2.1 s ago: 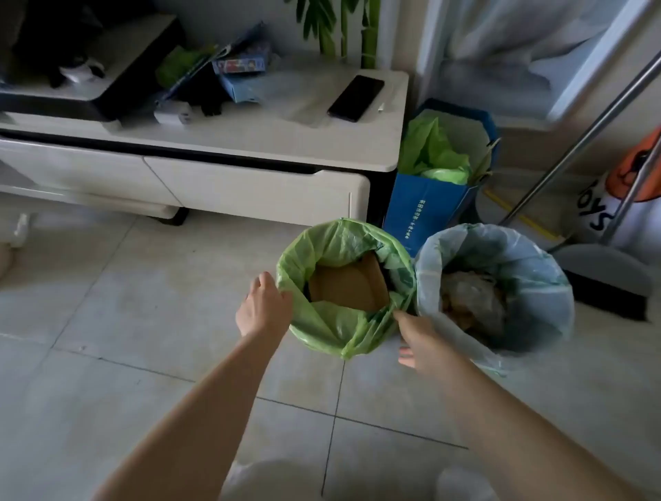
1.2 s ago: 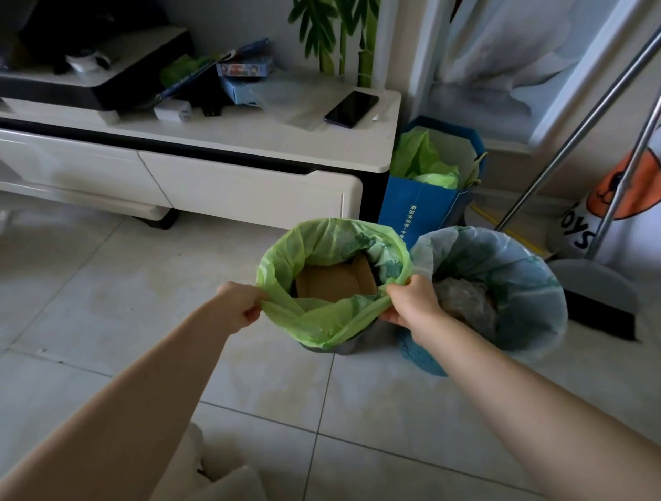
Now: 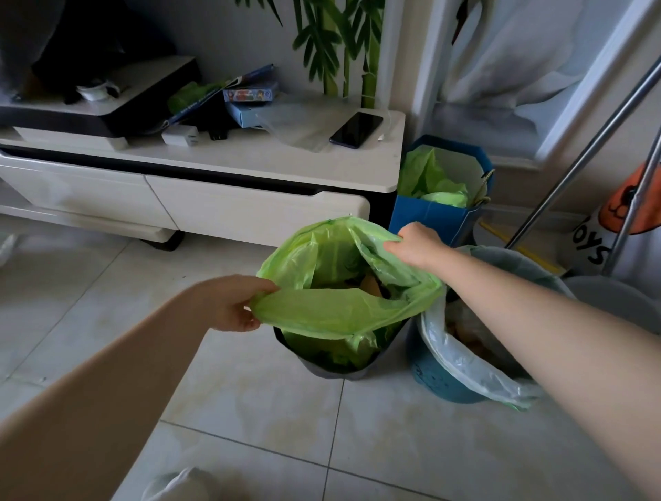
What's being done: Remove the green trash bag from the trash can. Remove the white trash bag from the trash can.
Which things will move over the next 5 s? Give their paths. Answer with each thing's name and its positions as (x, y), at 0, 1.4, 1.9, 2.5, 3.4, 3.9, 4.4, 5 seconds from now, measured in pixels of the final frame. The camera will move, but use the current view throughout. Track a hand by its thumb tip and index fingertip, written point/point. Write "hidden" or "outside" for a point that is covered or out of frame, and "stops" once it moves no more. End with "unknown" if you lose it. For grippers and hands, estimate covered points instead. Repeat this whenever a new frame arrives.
green lime-print trash bag: (343, 291) (359, 228) (372, 437) (319, 453) (306, 427) (324, 429) stops
white drawstring trash bag: (480, 336) (480, 336) (480, 336) (480, 336) (480, 336) (480, 336) (480, 336) (510, 315)
left hand: (281, 294)/(275, 296) (143, 67)/(137, 34) (63, 280)/(42, 273) (161, 397)/(173, 387) (179, 357)/(189, 363) (318, 332)/(329, 323) (426, 331)/(433, 337) (435, 319)/(427, 320)
right hand: (386, 242)/(406, 245) outside outside (512, 421)/(500, 430) (458, 380)/(451, 386) (539, 375)/(533, 377) (570, 386)/(564, 384) (573, 351)/(582, 355)

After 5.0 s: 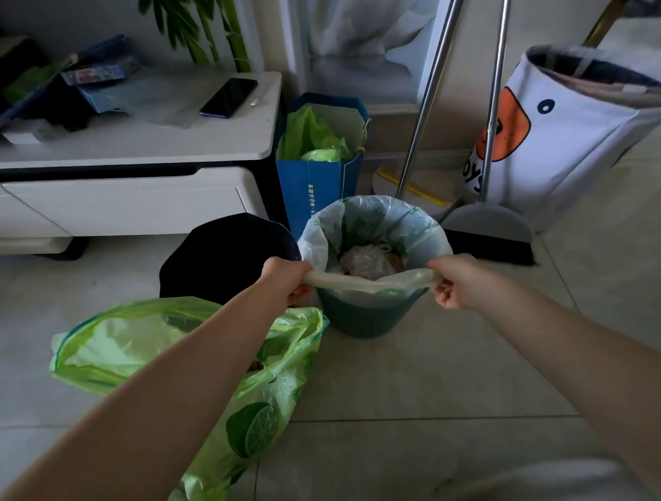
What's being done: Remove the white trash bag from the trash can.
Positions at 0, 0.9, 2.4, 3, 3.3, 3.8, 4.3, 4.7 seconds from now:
white drawstring trash bag: (372, 253) (375, 253) (373, 238) (389, 166) (478, 221) outside (394, 443) (384, 419)
left hand: (309, 270)/(306, 273) (277, 264)/(280, 255) (242, 160)/(257, 140) outside outside (240, 273)/(247, 277) (223, 370)/(224, 366) (212, 345)/(209, 357)
right hand: (426, 272)/(429, 274) (467, 262)/(465, 258) (490, 157)/(470, 148) outside outside outside (531, 337)/(528, 317) (521, 307)/(513, 302)

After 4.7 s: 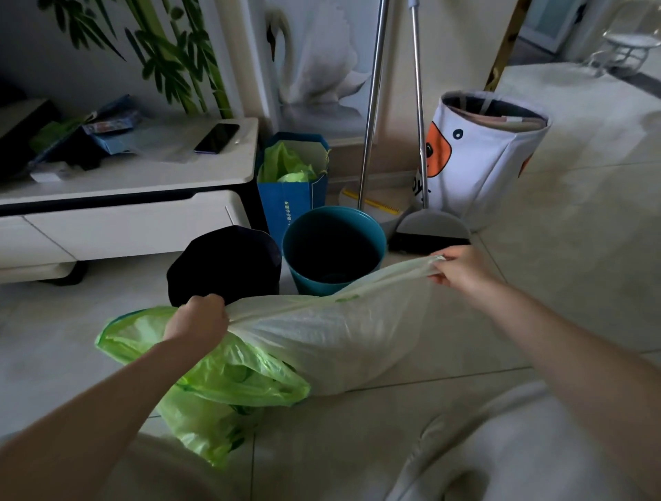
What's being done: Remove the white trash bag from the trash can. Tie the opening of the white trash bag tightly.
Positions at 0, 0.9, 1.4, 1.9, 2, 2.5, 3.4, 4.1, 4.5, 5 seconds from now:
white drawstring trash bag: (341, 336) (345, 348) (341, 348) (351, 345) (353, 348) (366, 348) (368, 391) (354, 365) (343, 367) (338, 367)
left hand: (216, 312)/(214, 321) (320, 309)/(324, 299) (334, 294)/(330, 295) (323, 279)/(323, 281) (325, 281)/(324, 283) (349, 211)/(353, 212) (304, 254)/(324, 242) (346, 298)/(339, 317) (350, 321)/(346, 308) (350, 312)/(358, 291)
right hand: (436, 266)/(430, 262) (366, 328)/(362, 322) (356, 327)/(359, 331) (384, 319)/(388, 321) (393, 320)/(388, 320) (430, 213)/(416, 207) (363, 234)/(349, 231) (346, 195)/(329, 205) (356, 199)/(355, 217) (341, 207)/(343, 226)

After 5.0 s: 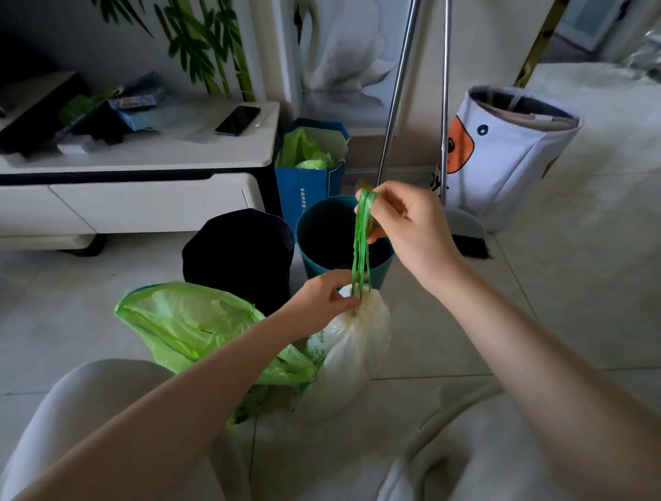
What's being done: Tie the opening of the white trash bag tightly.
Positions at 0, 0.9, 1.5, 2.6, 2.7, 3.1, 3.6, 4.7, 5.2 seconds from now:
white drawstring trash bag: (347, 351) (337, 339) (337, 359) (335, 354) (334, 357) (334, 364) (348, 390) stops
left hand: (361, 300)/(370, 280) (330, 276)/(335, 277) (360, 322)/(362, 324) (337, 290)/(338, 294) (338, 292)/(341, 290) (342, 307)/(347, 299) (337, 319)/(332, 312) (317, 321)/(317, 317) (336, 321)/(327, 324)
right hand: (362, 192)/(362, 212) (413, 206)/(412, 207) (394, 210)/(389, 203) (364, 288)/(358, 295) (350, 300)/(342, 294) (343, 318)/(343, 313) (348, 326)/(342, 326) (333, 323)/(332, 328) (338, 324)/(341, 322)

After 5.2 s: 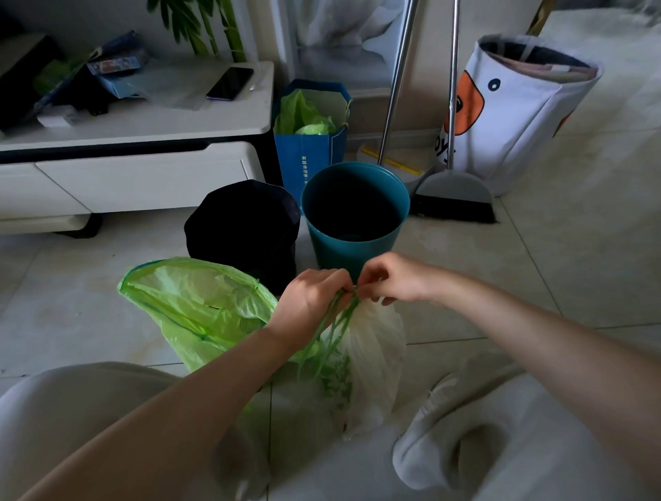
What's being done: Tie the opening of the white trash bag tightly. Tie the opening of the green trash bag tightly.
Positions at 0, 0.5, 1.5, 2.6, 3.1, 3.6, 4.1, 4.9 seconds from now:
green lime-print trash bag: (212, 317) (212, 317) (212, 317) (212, 317) (212, 317) (139, 323) (105, 341) (68, 370)
left hand: (353, 290)/(344, 294) (353, 291)/(348, 290) (321, 287)/(318, 288) (239, 318)/(237, 321) (149, 287)/(128, 283) (144, 269)/(146, 270) (108, 288)/(112, 298) (91, 282)/(98, 289)
right hand: (355, 293)/(358, 291) (392, 264)/(392, 259) (375, 278)/(375, 285) (343, 269)/(334, 271) (270, 307)/(292, 301) (265, 279)/(277, 287) (272, 312)/(251, 258) (290, 291)/(289, 285)

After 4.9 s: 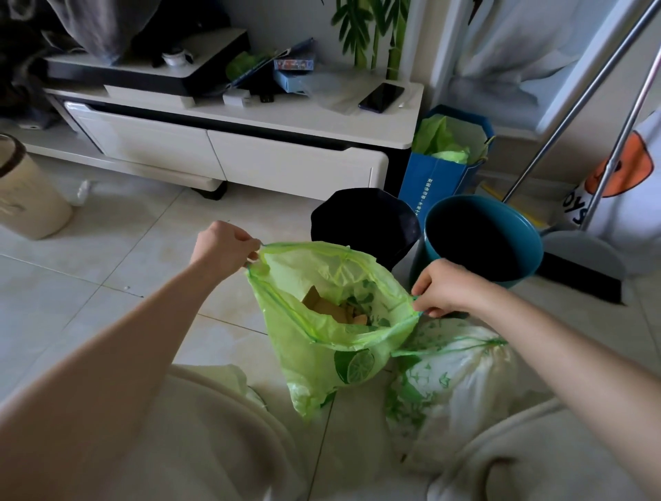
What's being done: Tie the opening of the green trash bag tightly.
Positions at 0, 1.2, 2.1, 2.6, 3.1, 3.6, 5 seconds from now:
green lime-print trash bag: (328, 320) (368, 361) (393, 362) (405, 367) (416, 374) (387, 379) (365, 362)
left hand: (255, 243)/(258, 250) (364, 242)/(387, 232) (405, 327)/(387, 258) (401, 303)/(398, 281) (427, 318)/(415, 287) (383, 306)/(363, 317) (352, 270)/(354, 283)
right hand: (419, 307)/(417, 301) (389, 238)/(384, 237) (431, 242)/(429, 246) (432, 207)/(428, 228) (416, 212)/(399, 209) (425, 223)/(412, 228) (457, 192)/(445, 199)

